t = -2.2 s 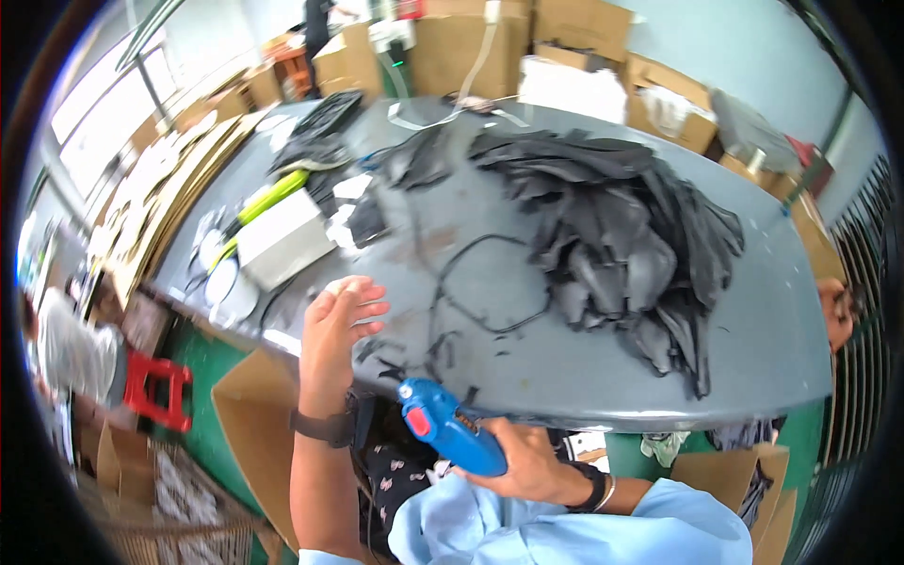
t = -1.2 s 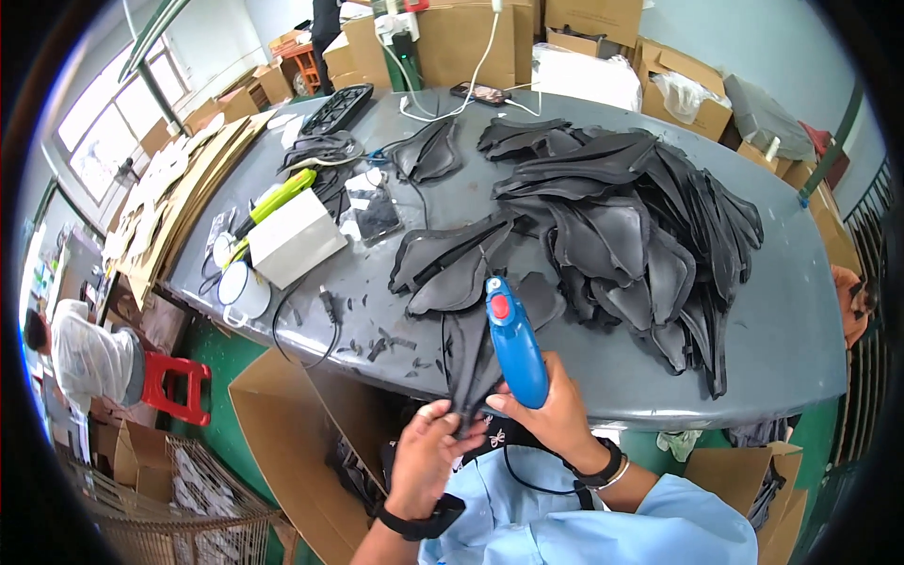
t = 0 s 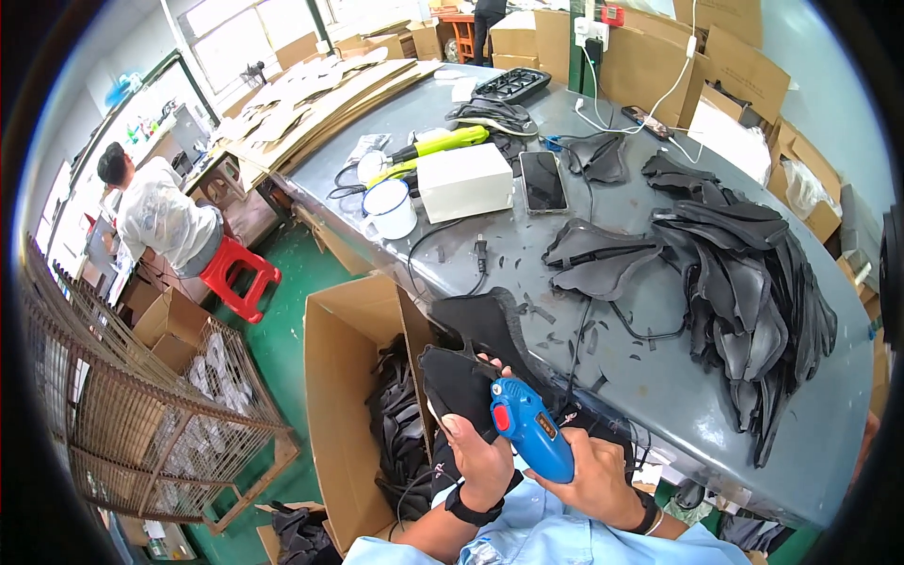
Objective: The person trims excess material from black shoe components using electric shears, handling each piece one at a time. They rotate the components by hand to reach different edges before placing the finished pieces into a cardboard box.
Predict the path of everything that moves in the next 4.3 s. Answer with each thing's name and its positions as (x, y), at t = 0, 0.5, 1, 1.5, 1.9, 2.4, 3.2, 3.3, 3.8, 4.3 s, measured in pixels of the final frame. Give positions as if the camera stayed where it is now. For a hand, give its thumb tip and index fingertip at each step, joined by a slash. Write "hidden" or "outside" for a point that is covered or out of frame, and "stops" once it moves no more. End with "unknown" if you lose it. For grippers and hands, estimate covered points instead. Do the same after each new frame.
blue electric shears: (533, 429) (533, 430) (594, 331) (580, 367) (532, 432) (543, 430) (534, 436) (533, 436) (534, 438) (524, 449)
black two-winged shoe component: (466, 360) (493, 359) (531, 418) (437, 414) (398, 429) (369, 408) (366, 432) (367, 431) (353, 391) (406, 373)
left hand: (444, 414)/(477, 365) (466, 435)/(476, 377) (489, 417)/(470, 393) (459, 403)/(487, 358) (407, 421)/(418, 361) (401, 387)/(423, 352) (440, 396)/(426, 362) (444, 397)/(430, 364) (467, 391)/(463, 366) (480, 407)/(488, 376)
right hand: (529, 475)/(561, 435) (527, 481)/(561, 438) (564, 401)/(595, 351) (543, 442)/(582, 388) (521, 485)/(560, 436) (536, 476)/(570, 433) (542, 474)/(561, 438) (531, 483)/(562, 441) (533, 483)/(563, 443) (525, 496)/(549, 451)

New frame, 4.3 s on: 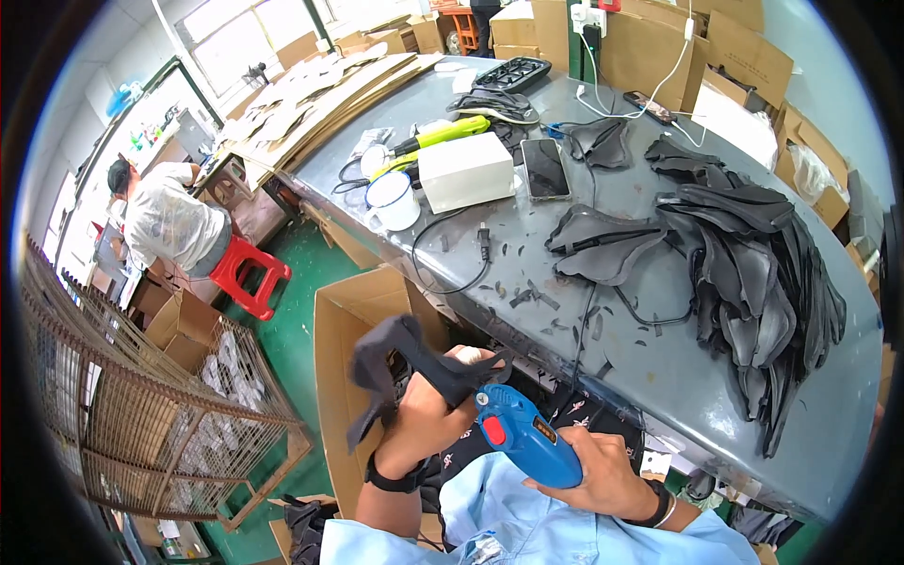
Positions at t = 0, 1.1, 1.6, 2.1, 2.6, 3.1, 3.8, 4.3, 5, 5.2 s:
black two-winged shoe component: (410, 360) (412, 391) (408, 418) (390, 431) (340, 408) (356, 399) (427, 381) (418, 404) (420, 400) (439, 399)
left hand: (484, 394)/(491, 362) (409, 374)/(428, 329) (432, 382)/(418, 353) (450, 393)/(446, 359) (447, 405)/(459, 382) (475, 418)/(491, 392) (411, 365)/(391, 329) (438, 387)/(411, 354) (458, 391)/(454, 361) (463, 402)/(475, 368)
right hand: (530, 485)/(553, 439) (529, 493)/(538, 436) (534, 471)/(559, 426) (538, 476)/(562, 432) (555, 478)/(564, 436) (550, 485)/(556, 444) (546, 465)/(562, 430) (523, 480)/(555, 433) (536, 468)/(551, 431) (533, 475)/(551, 437)

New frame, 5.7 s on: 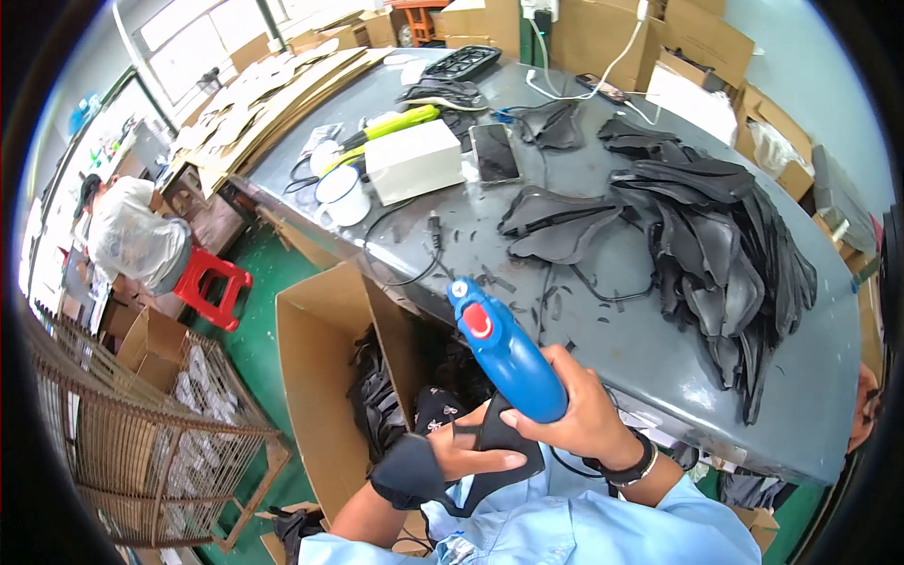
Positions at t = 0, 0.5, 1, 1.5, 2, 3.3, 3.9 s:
blue electric shears: (508, 353) (525, 354) (500, 410) (531, 382) (515, 384) (497, 404) (523, 344)
black two-winged shoe component: (487, 452) (410, 384) (354, 370) (319, 356) hidden hidden hidden
black two-winged shoe component: (557, 225) (557, 225) (557, 225) (557, 225) (557, 225) (439, 337) (475, 407)
left hand: (516, 452)/(526, 410) (411, 391)/(416, 374) (402, 382)/(398, 367) (307, 356)/(316, 354) (416, 292)/(426, 295) (431, 382)/(422, 368) (459, 407)/(450, 375)
right hand: (506, 421)/(527, 369) (510, 414)/(542, 366) (520, 445)/(528, 412) (527, 431)/(554, 389) (513, 426)/(541, 390) (503, 449)/(527, 411) (505, 422)/(541, 367)

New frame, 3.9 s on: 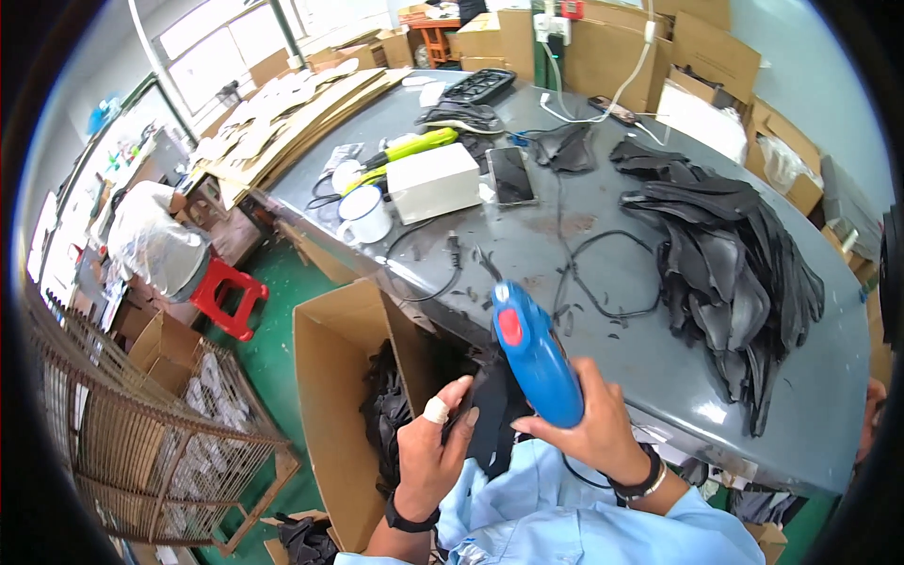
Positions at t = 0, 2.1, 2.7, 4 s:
blue electric shears: (537, 355) (502, 421) (501, 422) (499, 437)
black two-winged shoe component: (490, 410) (321, 415) (327, 426) (381, 400)
left hand: (475, 413)/(468, 382) (397, 377)/(406, 349) (399, 385)/(377, 356) (483, 400)/(481, 371)
right hand: (517, 428)/(553, 377) (515, 460)/(533, 424) (506, 473)/(531, 427) (504, 492)/(519, 439)

